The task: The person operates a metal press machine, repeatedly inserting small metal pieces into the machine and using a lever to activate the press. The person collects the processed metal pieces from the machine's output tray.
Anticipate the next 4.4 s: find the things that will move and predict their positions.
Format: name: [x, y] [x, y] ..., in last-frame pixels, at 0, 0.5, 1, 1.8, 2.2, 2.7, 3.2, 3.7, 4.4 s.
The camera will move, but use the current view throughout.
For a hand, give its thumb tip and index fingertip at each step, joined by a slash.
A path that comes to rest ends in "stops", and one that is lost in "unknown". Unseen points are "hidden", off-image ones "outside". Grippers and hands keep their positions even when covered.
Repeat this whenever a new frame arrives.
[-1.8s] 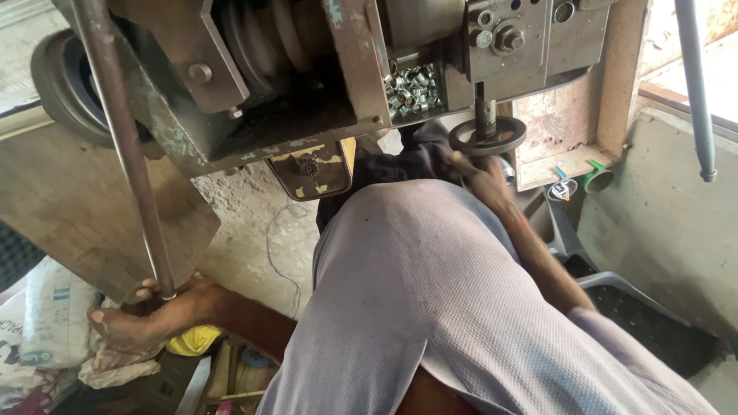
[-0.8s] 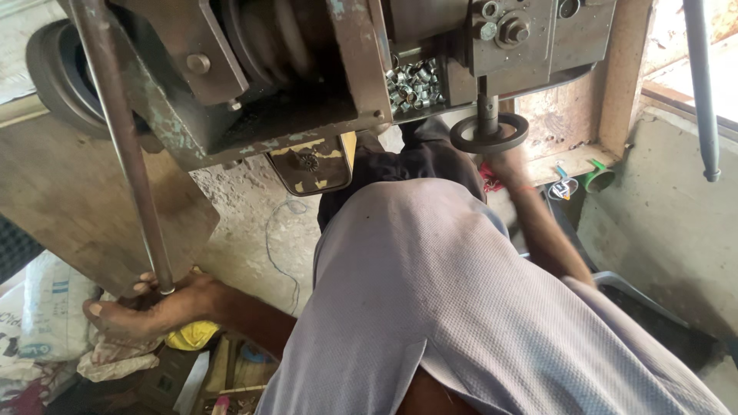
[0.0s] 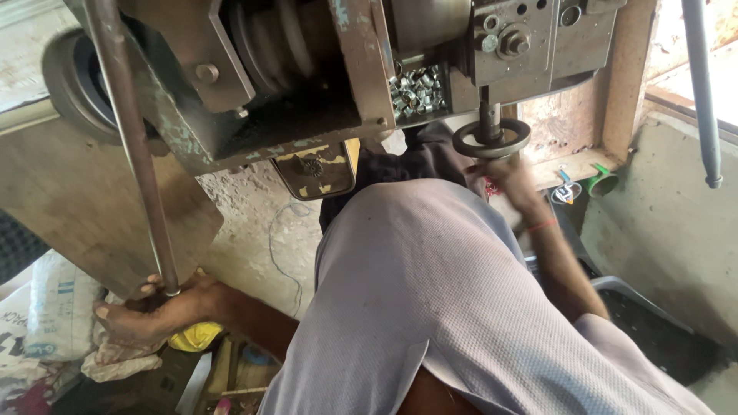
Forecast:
left hand: [137, 276]/[100, 309] [102, 319]/[101, 299] [140, 274]/[103, 310] [167, 282]/[131, 310] [134, 288]/[105, 305] [138, 287]/[103, 312] [143, 282]/[103, 313] [108, 317]/[106, 299] [138, 278]/[98, 315]
right hand: [480, 154]/[476, 143] [525, 146]/[492, 160] [556, 138]/[512, 160] [478, 141]/[476, 135] [488, 152]/[480, 145] [532, 147]/[505, 140] [527, 144]/[502, 164] [489, 163]/[482, 161] [494, 145]/[489, 140]

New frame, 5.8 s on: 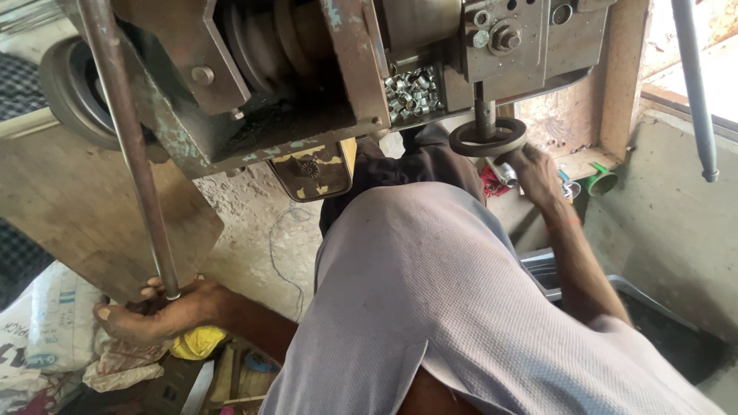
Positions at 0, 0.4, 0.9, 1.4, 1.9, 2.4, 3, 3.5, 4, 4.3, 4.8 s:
left hand: [130, 293]/[97, 305] [134, 294]/[109, 308] [101, 315]/[105, 299] [145, 284]/[115, 308] [148, 283]/[115, 309] [155, 282]/[118, 315] [138, 292]/[106, 315] [146, 285]/[115, 314] [155, 282]/[118, 310] [151, 283]/[116, 309] [148, 284]/[110, 317]
right hand: [499, 150]/[492, 144] [476, 144]/[473, 142] [459, 157]/[464, 147] [547, 129]/[506, 144] [456, 155]/[457, 155] [472, 152]/[476, 144] [485, 149]/[485, 135] [552, 133]/[510, 139] [477, 147]/[470, 162] [507, 145]/[500, 147] [476, 150]/[470, 149]

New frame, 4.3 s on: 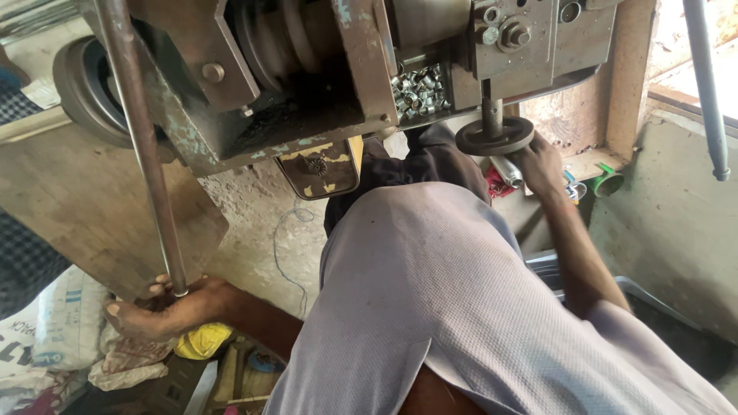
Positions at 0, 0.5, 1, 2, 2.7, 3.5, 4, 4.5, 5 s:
left hand: [155, 281]/[120, 305] [152, 282]/[114, 314] [148, 285]/[114, 310] [140, 293]/[103, 303] [175, 279]/[135, 308] [155, 278]/[117, 308] [158, 283]/[130, 307] [159, 274]/[120, 303] [140, 292]/[104, 307]
right hand: [510, 143]/[503, 146] [479, 149]/[473, 148] [466, 151]/[464, 151] [471, 146]/[468, 163] [485, 141]/[483, 132] [541, 136]/[508, 142] [556, 130]/[520, 155] [506, 150]/[501, 146] [468, 154]/[463, 136]

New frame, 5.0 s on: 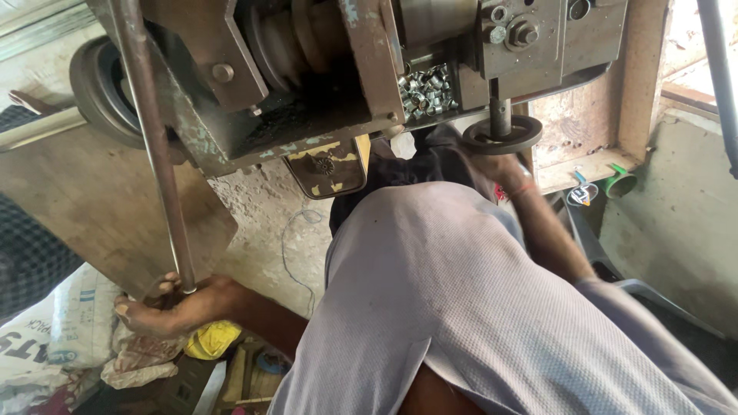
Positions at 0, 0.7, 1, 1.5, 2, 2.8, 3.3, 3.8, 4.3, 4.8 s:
long shiny steel lever: [156, 144] [153, 144] [153, 144] [155, 139] [151, 139] [196, 170] [216, 198] [219, 196] [227, 198] [227, 200]
dark metal handwheel: [503, 134] [500, 136] [502, 134] [503, 132] [495, 146] [480, 185] stops
left hand: [146, 292]/[110, 306] [155, 277]/[120, 307] [154, 290]/[120, 307] [171, 271]/[131, 302] [125, 307]/[138, 288] [262, 267]/[233, 248] [272, 275]/[242, 250] [275, 270]/[244, 250] [281, 272]/[253, 251] [281, 273]/[252, 253]
right hand: [472, 154]/[467, 137] [544, 136]/[509, 142] [560, 127]/[519, 147] [465, 148]/[466, 150] [480, 153]/[475, 142] [521, 150]/[523, 133] [527, 12]/outside outside outside outside

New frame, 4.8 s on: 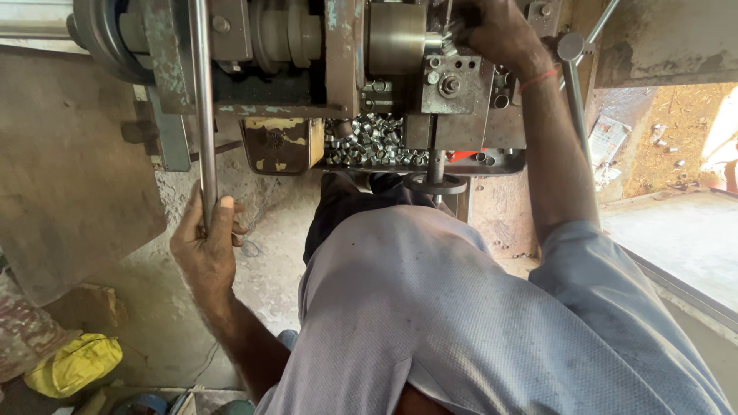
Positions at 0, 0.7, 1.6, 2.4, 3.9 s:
long shiny steel lever: [204, 106] [199, 95] [203, 101] [202, 104] [166, 65]
gray lever with round hub: [579, 124] [579, 124] [579, 124] [579, 124] [551, 146]
left hand: [227, 201]/[203, 176] [226, 194]/[201, 171] [229, 196]/[205, 172] [229, 197]/[207, 174] [203, 186]/[200, 173]
right hand: [465, 27]/[459, 28] [475, 7]/[477, 9] outside/[463, 18] outside/[466, 6] [551, 119]/[552, 145]

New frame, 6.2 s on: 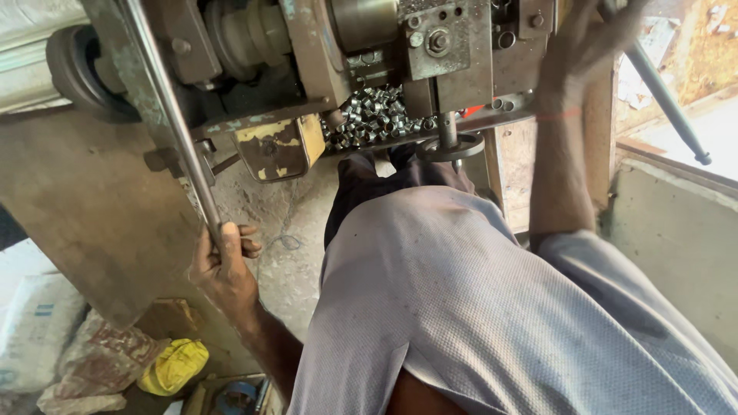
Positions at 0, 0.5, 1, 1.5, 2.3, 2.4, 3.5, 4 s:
long shiny steel lever: [173, 115] [158, 104] [161, 111] [170, 124] [145, 96] [142, 88] [156, 99] [156, 103]
gray lever with round hub: [653, 78] [635, 87] [620, 95] [605, 102] [586, 78] [598, 105] stops
left hand: [229, 225]/[227, 214] [221, 225]/[216, 213] [219, 224]/[214, 210] [219, 227]/[215, 213] [196, 234]/[194, 230] [195, 231]/[193, 229] [201, 234]/[196, 231] [202, 236]/[200, 233]
right hand: outside [622, 25]/[639, 41] [617, 19]/[639, 39] [587, 58]/[595, 92] [572, 60]/[577, 46] [507, 82]/[515, 67] unknown

